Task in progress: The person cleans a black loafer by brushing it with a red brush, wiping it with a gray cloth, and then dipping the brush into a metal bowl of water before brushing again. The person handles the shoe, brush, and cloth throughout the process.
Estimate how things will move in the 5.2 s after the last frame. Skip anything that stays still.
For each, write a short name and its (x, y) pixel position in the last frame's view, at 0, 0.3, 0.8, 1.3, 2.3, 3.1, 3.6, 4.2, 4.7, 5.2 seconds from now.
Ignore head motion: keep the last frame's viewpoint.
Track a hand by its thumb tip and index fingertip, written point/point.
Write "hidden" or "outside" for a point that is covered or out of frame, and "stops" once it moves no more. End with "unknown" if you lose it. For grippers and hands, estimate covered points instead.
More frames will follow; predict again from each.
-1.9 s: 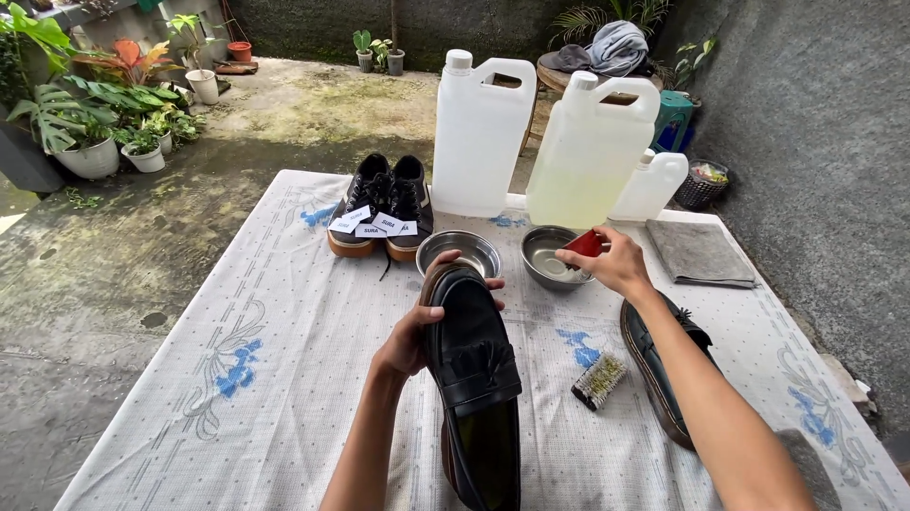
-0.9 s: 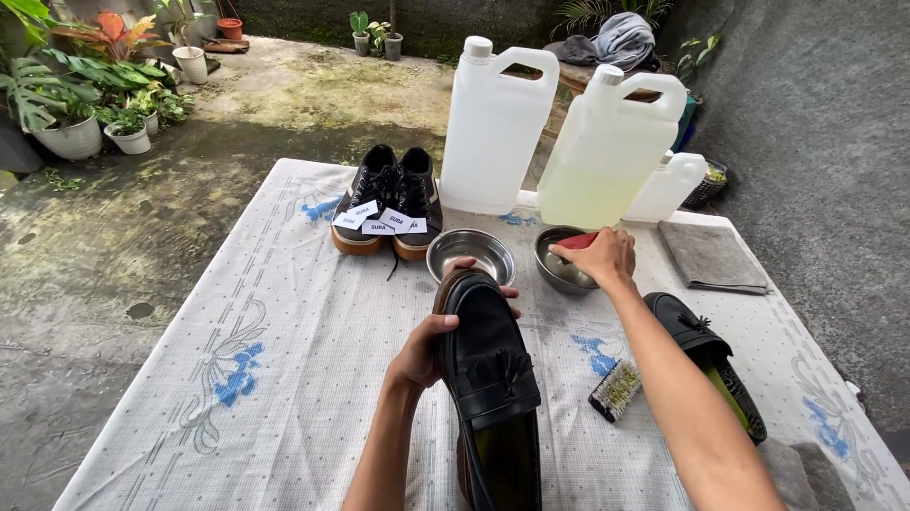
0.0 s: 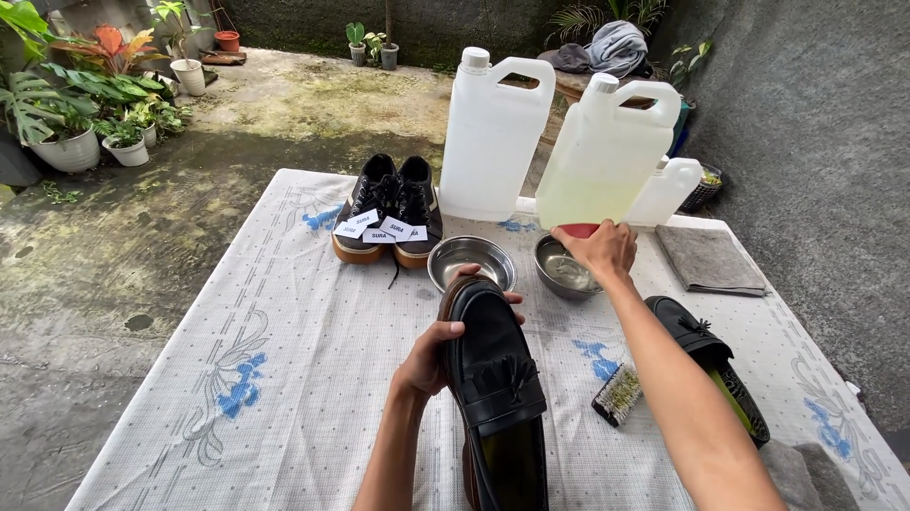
black tassel loafer: (493, 390) (493, 390) (494, 390) (499, 390) (498, 389) (535, 373) (574, 448) (578, 501) (570, 503) outside
red shoe brush: (576, 231) (575, 240) (602, 226) (586, 241) (658, 185) (637, 348) (695, 436) (700, 419) (643, 501) (551, 506)
left hand: (457, 317)/(491, 318) (459, 318)/(492, 320) (451, 323)/(483, 327) (455, 317)/(493, 329) (454, 309)/(483, 263) (432, 274)/(462, 261) (499, 396)/(481, 356) outside/(522, 443) outside/(518, 444) outside/(524, 459)
right hand: (551, 233)/(602, 232) (552, 246)/(589, 245) (569, 236)/(608, 224) (562, 246)/(595, 238) (614, 200)/(671, 178) (669, 344)/(641, 328) (730, 457)/(710, 422) (718, 457)/(716, 399) outside/(663, 465) outside/(558, 459)

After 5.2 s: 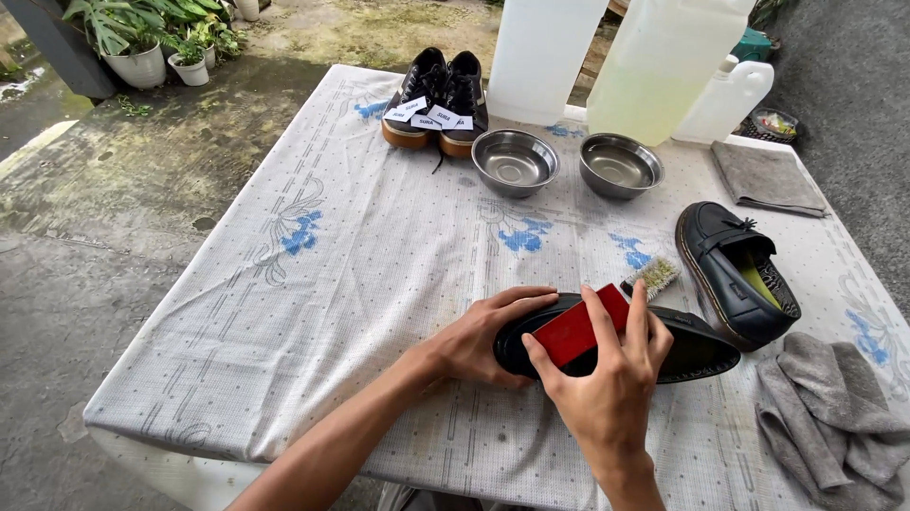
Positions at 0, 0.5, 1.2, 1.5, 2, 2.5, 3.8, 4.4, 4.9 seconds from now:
black tassel loafer: (614, 341) (610, 341) (610, 343) (612, 343) (616, 348) (616, 343) (605, 336) (598, 334) (596, 333)
red shoe brush: (579, 326) (586, 325) (579, 307) (559, 316) (576, 310) (547, 332) (543, 340) (539, 337) (521, 322)
left hand: (530, 383)/(557, 295) (528, 388)/(556, 295) (525, 387)/(547, 293) (521, 377)/(548, 292) (527, 387)/(551, 299) (528, 382)/(549, 292) (518, 385)/(545, 292) (514, 386)/(527, 310) (506, 386)/(514, 315)
right hand: (530, 341)/(590, 288) (537, 342)/(607, 296) (524, 323)/(586, 281) (514, 333)/(575, 285) (530, 331)/(589, 282) (510, 351)/(565, 299) (523, 373)/(542, 308) (541, 376)/(521, 316) (530, 380)/(503, 307)

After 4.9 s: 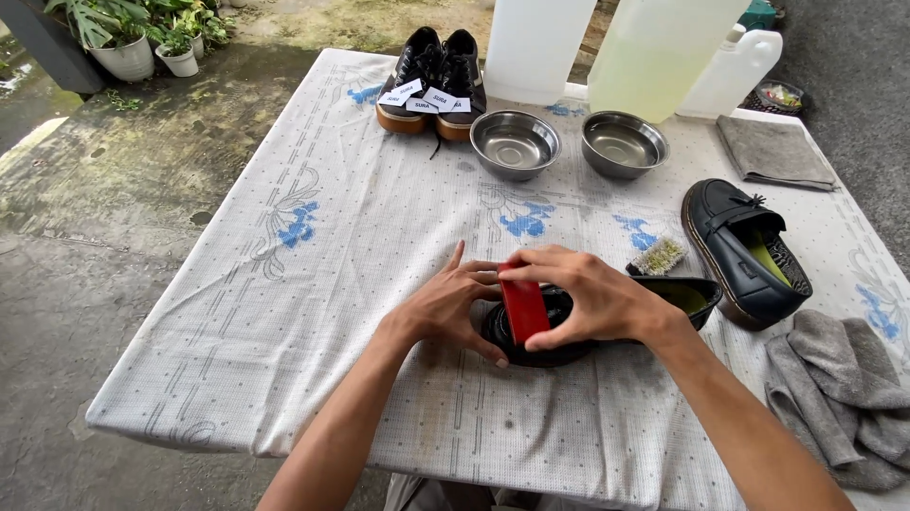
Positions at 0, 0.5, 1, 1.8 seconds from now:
black tassel loafer: (600, 315) (599, 310) (603, 320) (538, 314)
red shoe brush: (523, 307) (540, 365) (563, 318) (582, 358)
left hand: (510, 372)/(516, 300) (511, 287)/(553, 261) (638, 290)/(691, 273) (540, 257)/(558, 198)
right hand: (534, 365)/(505, 292) (542, 408)/(512, 321) (531, 364)/(549, 287) (562, 412)/(583, 325)

